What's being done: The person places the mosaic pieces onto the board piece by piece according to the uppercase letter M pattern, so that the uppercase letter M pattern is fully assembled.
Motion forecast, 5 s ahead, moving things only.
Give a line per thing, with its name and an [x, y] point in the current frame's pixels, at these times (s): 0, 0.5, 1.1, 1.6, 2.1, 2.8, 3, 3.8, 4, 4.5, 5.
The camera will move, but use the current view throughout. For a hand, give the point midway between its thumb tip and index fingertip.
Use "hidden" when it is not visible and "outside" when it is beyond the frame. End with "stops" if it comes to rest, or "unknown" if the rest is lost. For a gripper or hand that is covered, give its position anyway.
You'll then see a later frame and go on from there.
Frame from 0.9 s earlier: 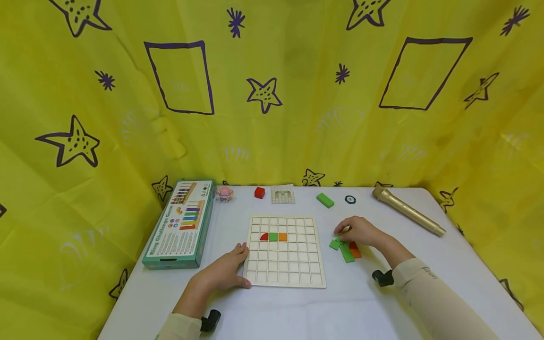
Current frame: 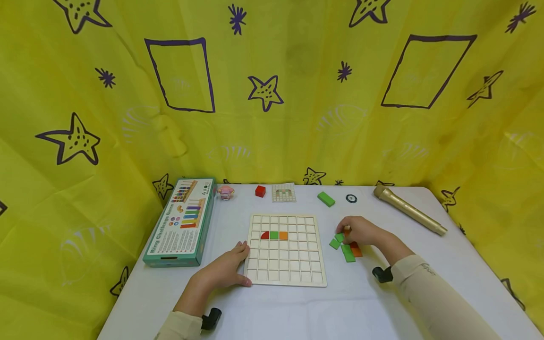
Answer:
green square tile: [340, 237] [341, 236] [342, 237] [339, 234] [334, 228] [320, 224] [317, 225] [304, 227] [301, 228] [295, 231] [292, 235]
right hand: [344, 240] [346, 239] [347, 238] [344, 233] [338, 227] [325, 223] [322, 223] [309, 226] [306, 226] [300, 229] [297, 233]

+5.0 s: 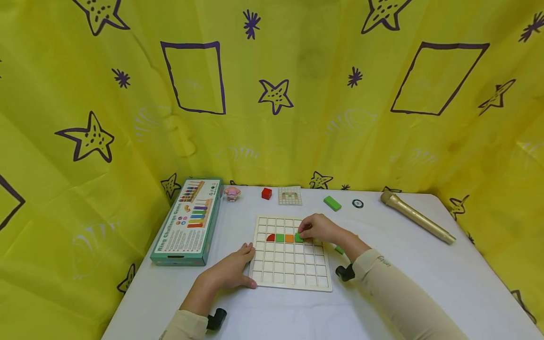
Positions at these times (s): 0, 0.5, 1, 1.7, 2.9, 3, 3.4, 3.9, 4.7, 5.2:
right hand: [303, 236] [303, 239] [303, 240] [304, 237] [323, 233] [325, 233] [333, 235] [342, 239] [357, 247] [364, 252]

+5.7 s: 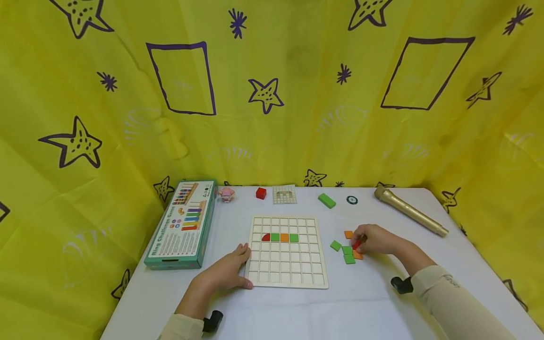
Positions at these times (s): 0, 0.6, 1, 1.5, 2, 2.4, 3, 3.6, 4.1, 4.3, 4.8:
red quarter-circle tile: [356, 244] [354, 241] [350, 236] [345, 233] [334, 232] [324, 232] [314, 235] [306, 237] stops
right hand: [359, 250] [358, 248] [355, 240] [346, 233] [335, 231] [325, 231] [315, 233] [308, 235] [306, 237] stops

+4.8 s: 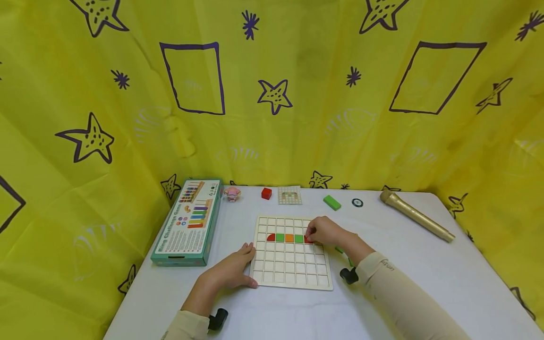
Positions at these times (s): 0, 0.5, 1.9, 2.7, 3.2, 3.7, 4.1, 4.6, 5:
green square tile: [339, 250] [339, 250] [339, 250] [340, 247] [341, 247] [340, 247] [339, 242] [329, 234] [318, 229]
right hand: [311, 240] [313, 240] [336, 244] [342, 250] [342, 251] [342, 249] [343, 244] [332, 233] [321, 227]

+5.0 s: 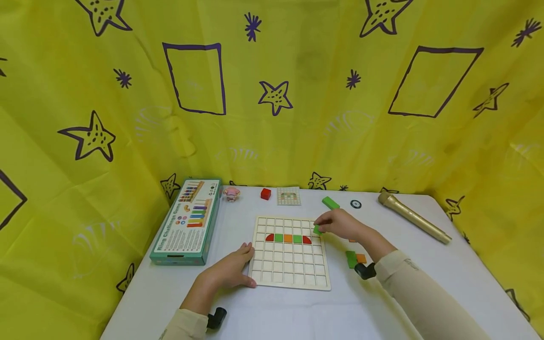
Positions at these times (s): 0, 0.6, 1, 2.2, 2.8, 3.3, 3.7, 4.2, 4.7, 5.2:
green square tile: [317, 230] [304, 229] [295, 228] [270, 244] stops
right hand: [320, 227] [307, 227] [298, 227] [273, 242] [272, 244] [272, 246] [272, 246] [274, 245] [285, 239] [297, 234]

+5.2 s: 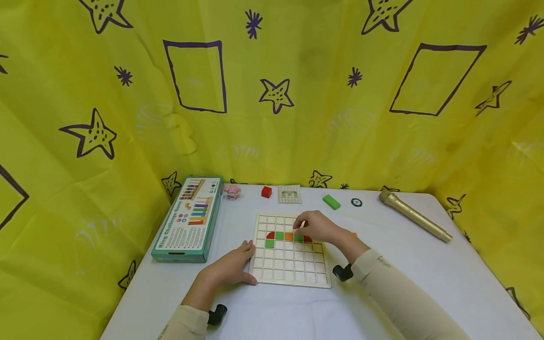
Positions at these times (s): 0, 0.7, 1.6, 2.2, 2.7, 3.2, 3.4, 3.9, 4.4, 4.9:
orange square tile: [354, 234] [354, 234] [354, 234] [354, 234] [355, 237] [355, 237] [355, 236] [348, 234] [336, 230] [325, 227]
right hand: [298, 232] [320, 229] [345, 232] [355, 237] [357, 240] [356, 238] [357, 238] [352, 234] [340, 230] [328, 227]

